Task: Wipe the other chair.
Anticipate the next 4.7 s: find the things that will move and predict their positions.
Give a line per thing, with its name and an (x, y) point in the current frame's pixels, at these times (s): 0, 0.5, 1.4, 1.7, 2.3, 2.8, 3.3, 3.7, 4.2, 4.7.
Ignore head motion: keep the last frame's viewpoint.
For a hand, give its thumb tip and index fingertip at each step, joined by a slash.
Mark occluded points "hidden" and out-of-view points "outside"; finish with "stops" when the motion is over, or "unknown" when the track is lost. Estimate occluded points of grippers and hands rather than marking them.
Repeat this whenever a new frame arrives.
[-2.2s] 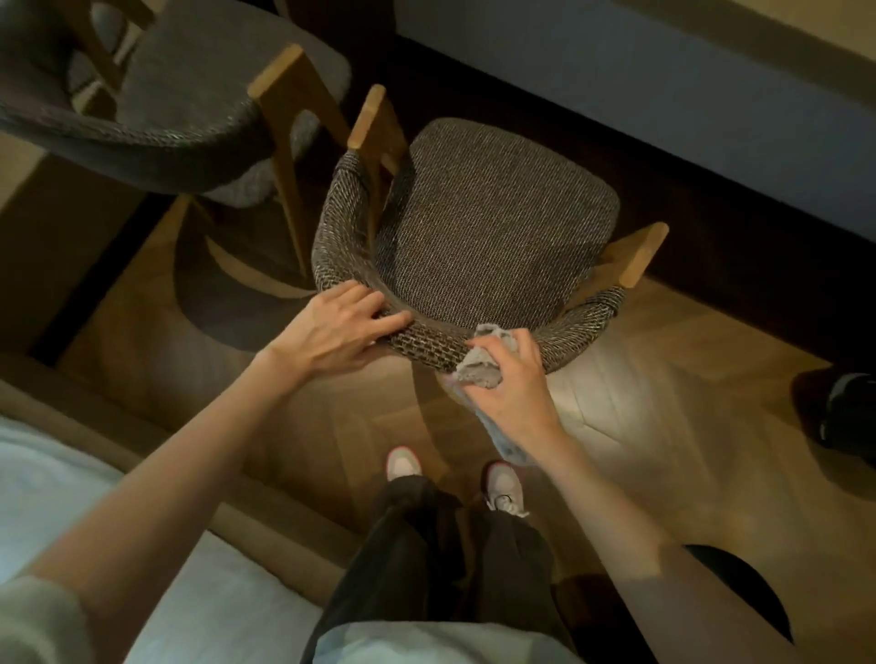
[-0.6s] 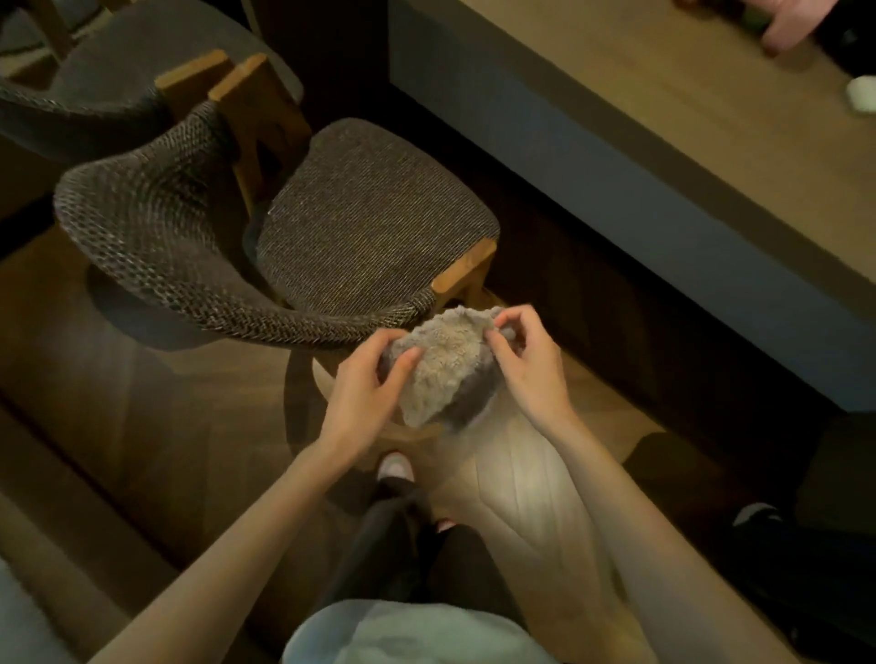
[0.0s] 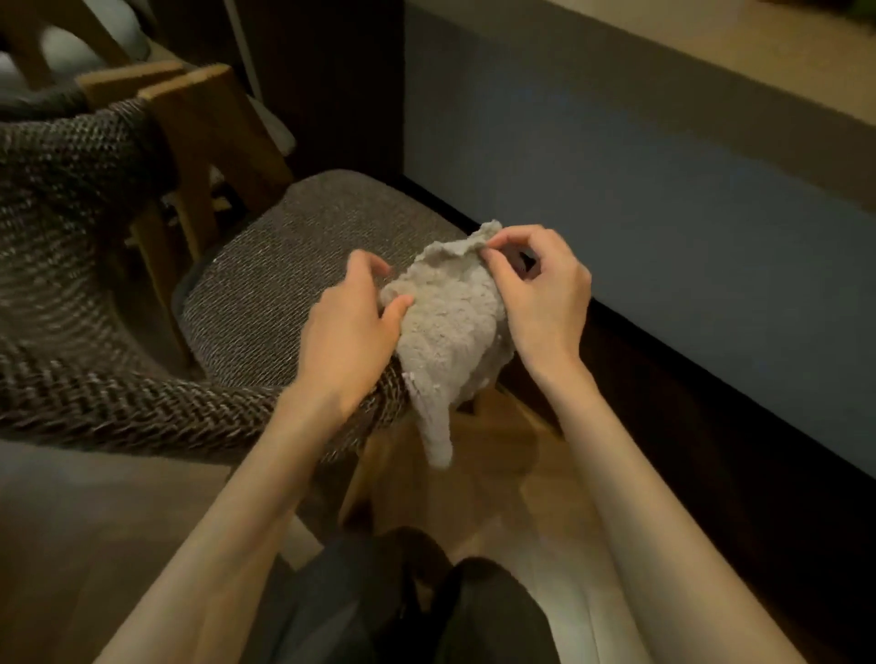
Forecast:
gray textured cloth: (449, 326) (444, 373) (479, 353) (475, 363) (477, 363) (486, 379) (476, 367) (466, 399) (470, 395) (488, 381)
left hand: (412, 290)/(391, 263) (400, 289)/(388, 270) (418, 417)/(439, 379) (438, 419)/(449, 381) (454, 370)/(444, 341) (453, 370)/(441, 339) (449, 368)/(442, 341) (451, 370)/(444, 341) (444, 366)/(443, 340) (442, 384)/(457, 342)
right hand: (490, 246)/(491, 244) (419, 357)/(425, 296) (472, 353)/(507, 314) (464, 375)/(506, 338) (462, 383)/(492, 349) (470, 394)/(498, 354) (452, 374)/(491, 343) (463, 397)/(485, 375) (461, 397)/(477, 370) (491, 383)/(491, 354)

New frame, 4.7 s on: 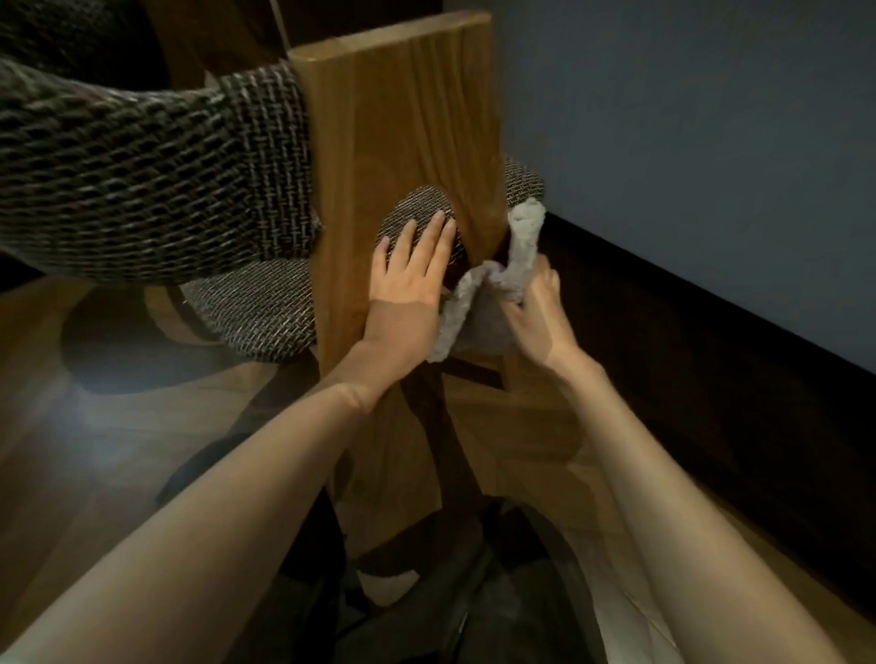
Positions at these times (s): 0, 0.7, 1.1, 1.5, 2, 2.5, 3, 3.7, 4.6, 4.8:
gray textured cloth: (490, 285) (379, 430) (328, 359) (334, 314) (347, 298) (341, 354) (347, 407) (352, 463) (343, 395) (347, 371)
left hand: (426, 279)/(444, 219) (333, 393)/(349, 383) (252, 315)/(233, 314) (275, 284)/(231, 294) (334, 299)/(308, 271) (326, 368)/(305, 337) (339, 423)/(333, 398) (343, 481)/(342, 463) (336, 406)/(335, 385) (336, 383)/(327, 368)
right hand: (493, 285)/(496, 250) (407, 402)/(435, 291) (404, 312)/(410, 303) (389, 255)/(435, 243) (360, 278)/(372, 257) (361, 358)/(369, 363) (360, 408)/(358, 393) (352, 475)/(356, 454) (354, 394)/(353, 364) (356, 370)/(355, 338)

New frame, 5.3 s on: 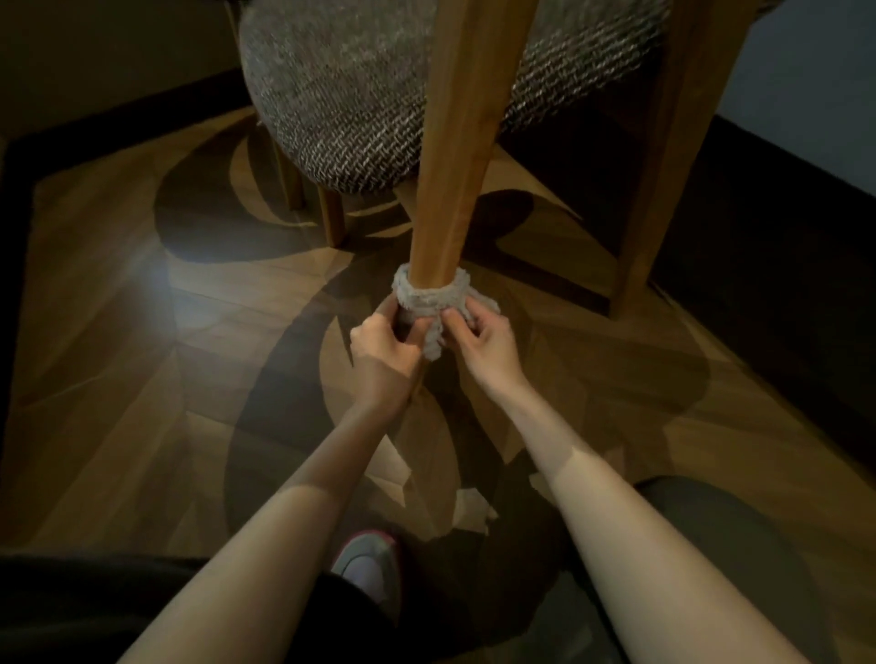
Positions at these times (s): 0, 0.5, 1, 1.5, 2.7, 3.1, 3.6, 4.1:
gray textured cloth: (433, 301) (422, 354) (433, 266) hidden hidden hidden outside hidden
left hand: (426, 319)/(416, 292) (402, 366)/(406, 367) (353, 234)/(357, 241) unknown
right hand: (446, 312)/(438, 294) (436, 346)/(433, 352) (540, 236)/(539, 238) unknown

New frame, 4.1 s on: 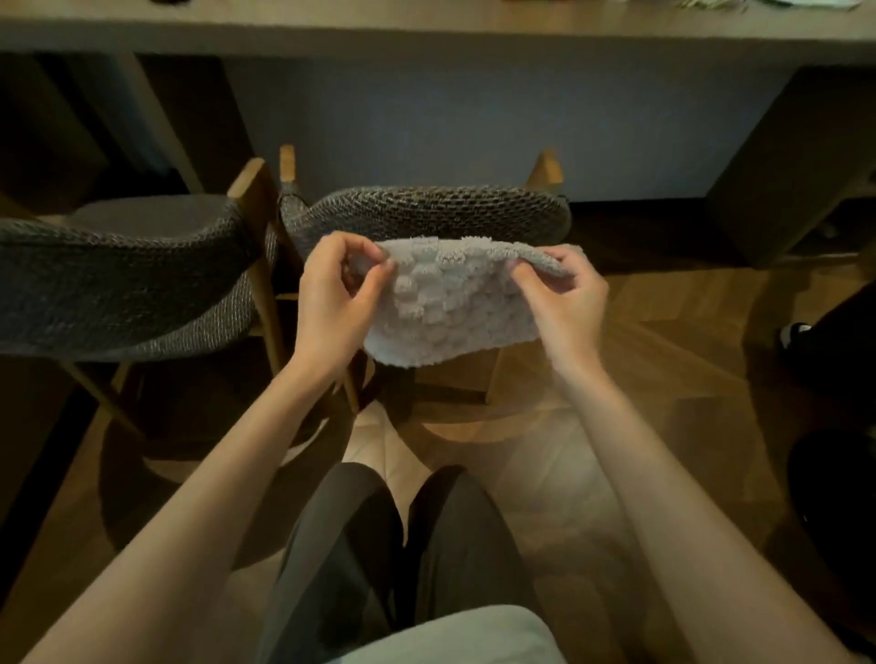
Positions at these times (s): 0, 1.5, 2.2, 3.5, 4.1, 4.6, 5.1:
gray textured cloth: (449, 298) (431, 345) (483, 256) (397, 277) (402, 289) (372, 281) (366, 352)
left hand: (387, 263)/(380, 257) (372, 298)/(367, 273) (406, 222)/(407, 184) (362, 323)/(345, 280) (357, 327)/(328, 286) (341, 329)/(317, 290) (334, 320)/(352, 324)
right hand: (511, 258)/(521, 254) (450, 321)/(478, 305) (460, 273)/(465, 250) (390, 287)/(385, 266) (426, 276)/(445, 257) (362, 307)/(349, 275) (367, 351)/(369, 318)

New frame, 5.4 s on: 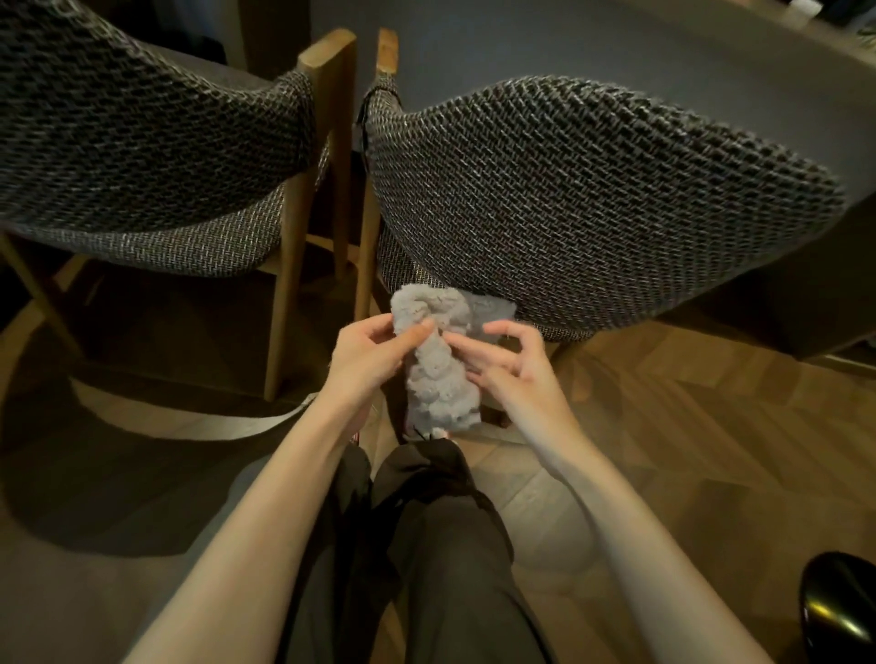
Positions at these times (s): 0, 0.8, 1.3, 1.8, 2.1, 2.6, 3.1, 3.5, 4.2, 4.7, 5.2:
gray textured cloth: (441, 356) (399, 185) (382, 188) (377, 204) (451, 284) (655, 417) (735, 280) (700, 309) (719, 298) (705, 303) (632, 331)
left hand: (433, 323)/(431, 316) (439, 228)/(417, 182) (422, 219)/(423, 167) (371, 209)/(364, 187) (452, 295)/(452, 299) (644, 383)/(647, 381) (601, 308)/(670, 252) (579, 308)/(655, 249) (606, 307)/(688, 284) (626, 309)/(702, 295) (540, 322)/(615, 307)
right hand: (480, 368)/(481, 334) (570, 202)/(643, 107) (546, 220)/(631, 114) (525, 248)/(622, 138) (541, 328)/(611, 240) (662, 414)/(660, 391) (705, 296)/(744, 273) (675, 321)/(706, 307) (714, 296)/(734, 284) (703, 306)/(714, 293) (639, 338)/(653, 327)

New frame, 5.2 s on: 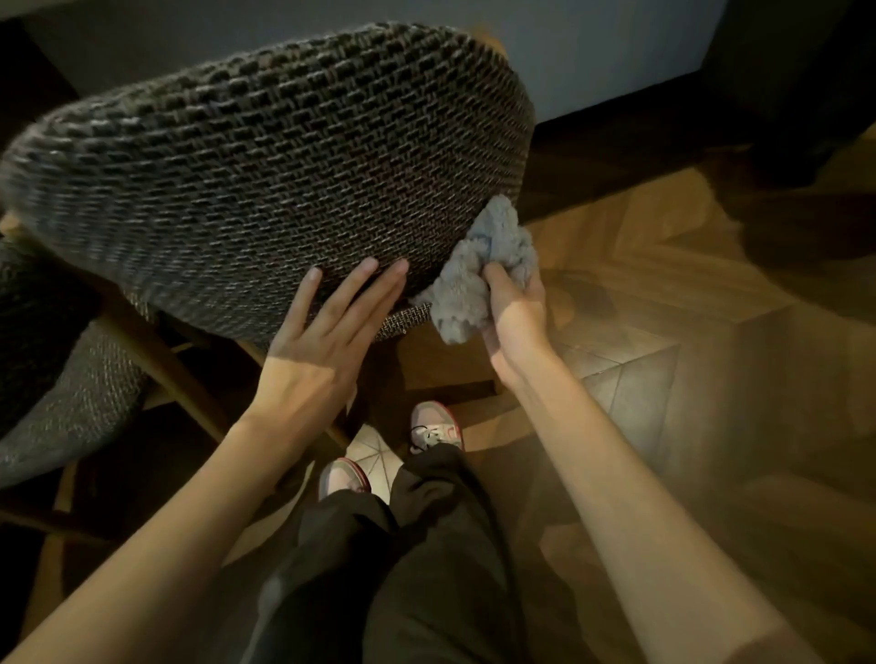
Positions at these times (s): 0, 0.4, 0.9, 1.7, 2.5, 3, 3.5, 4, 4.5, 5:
gray textured cloth: (479, 267) (438, 390) (300, 366) (402, 326) (463, 300) (488, 319) (355, 522) hidden outside hidden
left hand: (348, 331)/(395, 276) (330, 434)/(331, 379) (274, 427)/(253, 396) (323, 366)/(308, 325) (380, 364)/(376, 315) (377, 383)/(367, 340) (286, 581)/(228, 475) unknown
right hand: (484, 272)/(502, 248) (441, 389)/(454, 348) (336, 382)/(295, 360) (407, 341)/(398, 297) (480, 313)/(454, 275) (488, 329)/(500, 292) (359, 535)/(349, 469) unknown

